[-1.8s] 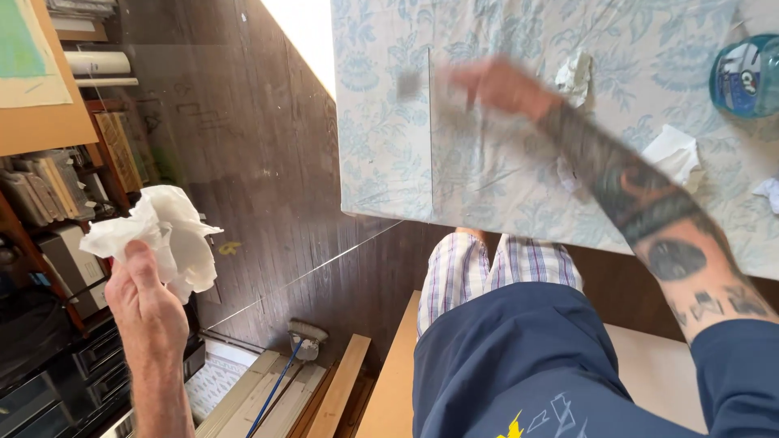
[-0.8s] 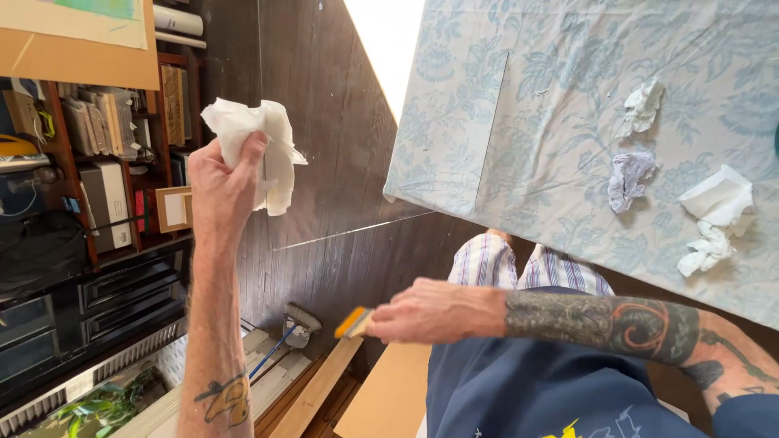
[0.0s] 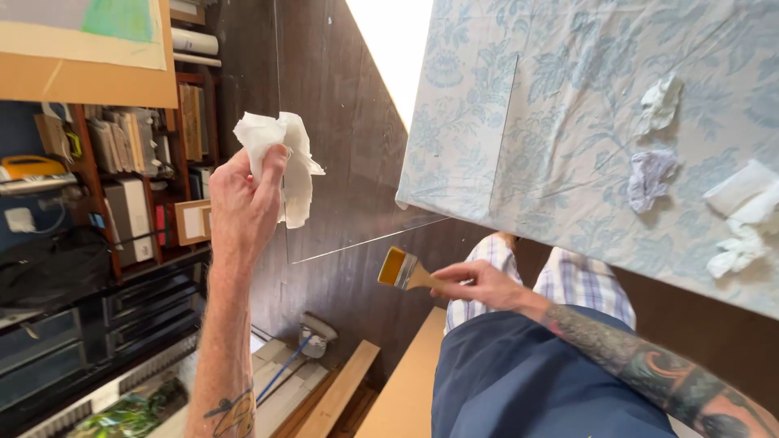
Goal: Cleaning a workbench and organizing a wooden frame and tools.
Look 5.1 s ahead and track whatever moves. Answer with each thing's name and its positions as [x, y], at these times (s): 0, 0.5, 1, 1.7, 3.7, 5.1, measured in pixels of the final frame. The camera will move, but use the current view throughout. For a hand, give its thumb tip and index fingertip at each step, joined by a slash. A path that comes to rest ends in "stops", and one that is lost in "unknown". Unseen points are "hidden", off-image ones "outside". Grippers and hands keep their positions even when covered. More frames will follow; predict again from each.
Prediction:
clear glass pane: [389, 134] [403, 130] [391, 137] [398, 138] hidden [367, 95]
large white paper towel: [282, 158] [285, 167] [283, 165] [290, 167] hidden [331, 124]
flat wooden-handled brush: [409, 273] [332, 157] [354, 238] [361, 332] [723, 79] [723, 79]
light wooden picture frame: hidden hidden hidden hidden outside [692, 67]
left hand: [279, 152]/[280, 178] [285, 163]/[280, 181] [287, 161]/[285, 160] [278, 164]/[285, 140] unknown
right hand: [442, 289]/[428, 275] [326, 179]/[323, 169] [348, 239]/[341, 241] [376, 316]/[369, 317] outside outside

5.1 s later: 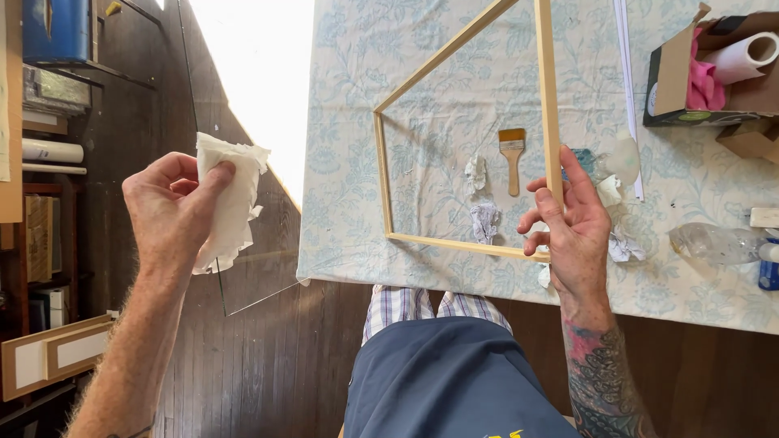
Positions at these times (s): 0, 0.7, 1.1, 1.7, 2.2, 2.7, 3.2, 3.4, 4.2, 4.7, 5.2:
clear glass pane: [262, 170] [271, 159] [272, 156] [285, 163] [293, 167] [326, 157] [383, 143] [419, 151] [489, 161] [456, 31] outside
large white paper towel: [231, 195] [240, 173] [246, 168] [261, 175] [272, 177] [300, 170] [242, 200] [237, 244] [393, 188] [331, 85] [343, 1]
light wooden picture frame: [469, 140] [466, 141] [466, 139] [465, 141] [463, 144] [398, 138] [386, 141] [417, 149] [489, 161] [453, 24] outside
left hand: [226, 165]/[218, 186] [237, 145]/[230, 163] [243, 140]/[234, 161] [259, 144]/[252, 162] [271, 144]/[262, 160] [299, 143]/[284, 157] [241, 184]/[240, 175] [216, 212]/[253, 224] [381, 168]/[385, 180] [322, 57]/[328, 68] outside
right hand: [540, 190]/[559, 149] [538, 192]/[558, 149] [536, 191]/[556, 149] [533, 193]/[555, 151] [529, 195]/[551, 153] [407, 195]/[419, 123] [376, 209]/[403, 133] [448, 186]/[478, 122] [539, 125]/[582, 100] outside outside

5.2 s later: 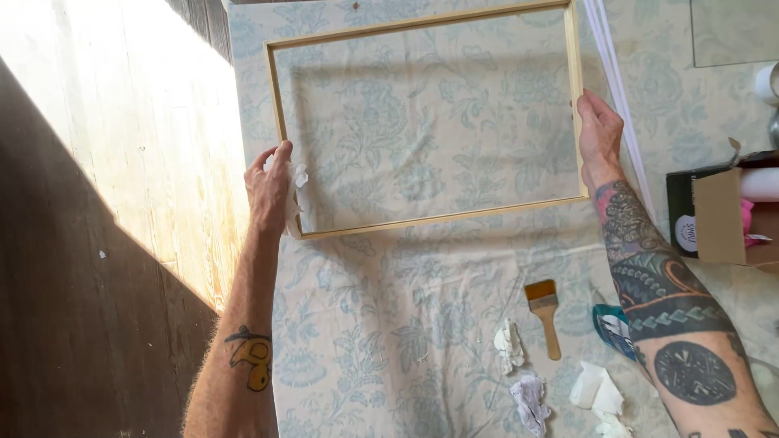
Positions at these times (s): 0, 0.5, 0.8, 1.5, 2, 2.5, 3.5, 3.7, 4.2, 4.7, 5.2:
clear glass pane: [432, 122] [436, 113] [431, 136] [554, 152] stops
large white paper towel: [297, 178] [315, 155] [316, 161] outside outside outside outside outside outside outside outside
light wooden picture frame: [432, 122] [435, 113] [431, 136] [565, 155] stops
crumpled white tissue wad: [509, 344] [509, 344] [509, 344] [507, 345] outside [644, 417] outside [637, 437] [545, 418] [674, 342] [716, 436]
crumpled lavender paper: [531, 403] [531, 403] [531, 403] [531, 403] [531, 403] [531, 403] [531, 403] [531, 403] [543, 413] outside outside
folded white paper towel: [596, 388] [596, 388] [596, 388] [596, 388] [596, 388] [594, 396] outside outside outside outside outside
small twisted white tissue: [612, 427] [612, 427] [612, 427] [612, 427] [612, 427] [612, 427] [612, 427] [607, 412] [525, 410] [650, 332] [682, 426]
crumpled off-white tissue: [645, 324] [645, 324] [645, 324] [645, 324] [645, 324] [645, 324] [645, 324] [645, 324] [645, 324] [645, 324] [679, 420]
crumpled bluish-white paper ball: [682, 398] [682, 398] [682, 398] [682, 398] [682, 398] [682, 398] [682, 398] [682, 398] [682, 398] [682, 398] outside
left hand: [291, 139]/[284, 147] [311, 117]/[300, 124] [313, 125]/[297, 129] [472, 401]/[464, 410] outside outside/[580, 431] outside outside outside outside outside
right hand: [582, 97]/[583, 91] [565, 83]/[575, 82] [550, 90]/[552, 88] [508, 363]/[520, 335] outside [638, 432]/[649, 403] outside outside/[646, 422] [558, 432]/[569, 411] [678, 365]/[691, 347] outside/[727, 424]

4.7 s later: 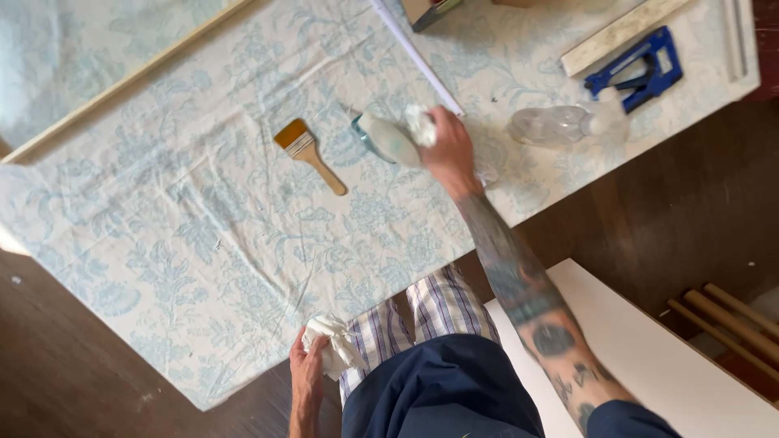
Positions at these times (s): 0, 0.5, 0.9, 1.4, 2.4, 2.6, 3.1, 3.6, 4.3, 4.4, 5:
large white paper towel: [332, 342] [508, 141] outside outside outside outside outside [739, 287] [773, 253] [772, 260] [729, 238]
crumpled white tissue wad: [422, 127] [487, 196] [682, 133] outside hidden hidden hidden hidden hidden hidden hidden
crumpled lavender paper: [410, 223] [517, 191] [649, 151] hidden hidden hidden hidden hidden hidden hidden hidden
folded white paper towel: [326, 332] [461, 159] outside outside hidden hidden hidden hidden hidden hidden hidden
small twisted white tissue: [422, 128] [479, 201] [635, 171] outside hidden hidden hidden hidden hidden hidden hidden
crumpled off-white tissue: [420, 122] [477, 197] [646, 165] outside hidden hidden hidden hidden hidden hidden hidden
crumpled bluish-white paper ball: [486, 178] [548, 165] [640, 147] outside hidden hidden hidden hidden hidden hidden hidden
cardboard box with pink cloth and paper roll: [432, 10] [432, 10] [432, 10] [432, 10] outside outside outside [681, 239] [712, 226] [718, 235] [671, 216]
blue spray bottle: [382, 139] [382, 139] [382, 139] [382, 139] [382, 139] [382, 139] [401, 171] [509, 191] [518, 179] stops
left hand: [323, 341]/[309, 326] [485, 153]/[487, 119] outside outside [483, 157]/[443, 163] [442, 124]/[366, 150] [442, 171]/[410, 164] [546, 196]/[515, 181] [643, 174]/[612, 161] [645, 140]/[608, 129] [584, 190]/[527, 151]
right hand: [414, 147]/[427, 124] [470, 212]/[478, 182] [653, 171]/[660, 117] outside outside outside outside outside outside outside [767, 215]/[756, 192]

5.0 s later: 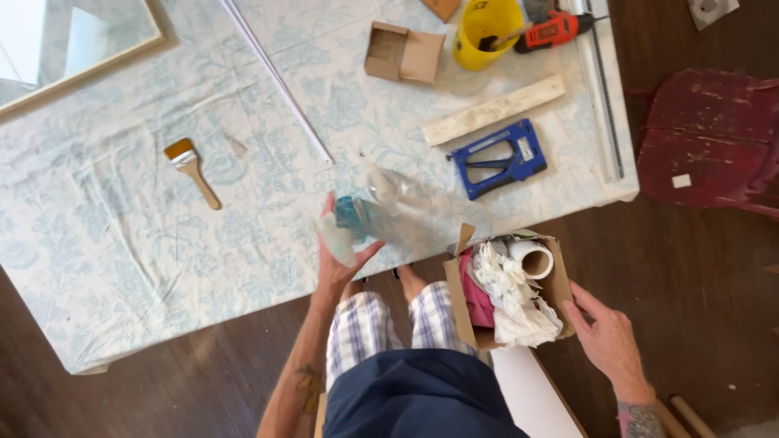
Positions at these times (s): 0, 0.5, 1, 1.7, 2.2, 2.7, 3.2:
large white paper towel: [526, 324] [497, 318] [468, 295] [424, 269] [424, 269] [424, 269] [379, 273]
cardboard box with pink cloth and paper roll: [509, 292] [480, 290] [451, 267] [411, 247] [413, 244] [413, 244] [380, 241]
blue spray bottle: [347, 223] [343, 225] [345, 222] [339, 210] [374, 159] stops
clear spray bottle: [396, 195] [396, 195] [396, 195] [396, 195] [408, 142] [402, 147] [402, 147]
left hand: [381, 245]/[333, 199] [372, 219]/[352, 214] [366, 233]/[348, 212] [356, 226]/[336, 203] [390, 170]/[365, 142] [381, 224]/[347, 206] [367, 253]/[340, 235]
right hand: [566, 309]/[571, 285] [537, 301]/[540, 277] [503, 275]/[500, 255] [417, 235]/[438, 194] [394, 153]/[408, 124] [437, 209]/[452, 184] [406, 242]/[426, 216]

